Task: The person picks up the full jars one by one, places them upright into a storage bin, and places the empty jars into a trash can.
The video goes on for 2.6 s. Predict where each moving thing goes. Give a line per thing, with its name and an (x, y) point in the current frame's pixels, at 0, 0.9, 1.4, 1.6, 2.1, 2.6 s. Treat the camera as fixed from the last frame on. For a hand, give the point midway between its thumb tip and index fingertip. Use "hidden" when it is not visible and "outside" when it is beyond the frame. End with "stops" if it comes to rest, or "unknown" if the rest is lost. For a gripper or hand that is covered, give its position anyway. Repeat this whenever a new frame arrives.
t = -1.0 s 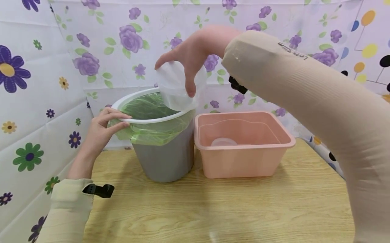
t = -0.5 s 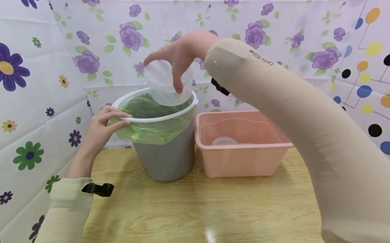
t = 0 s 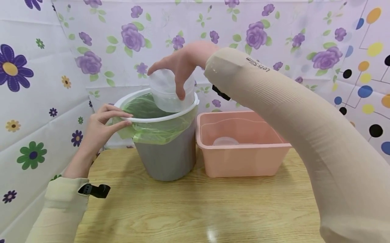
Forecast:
translucent plastic jar: (172, 90) (166, 97) (163, 100) (163, 100) hidden hidden

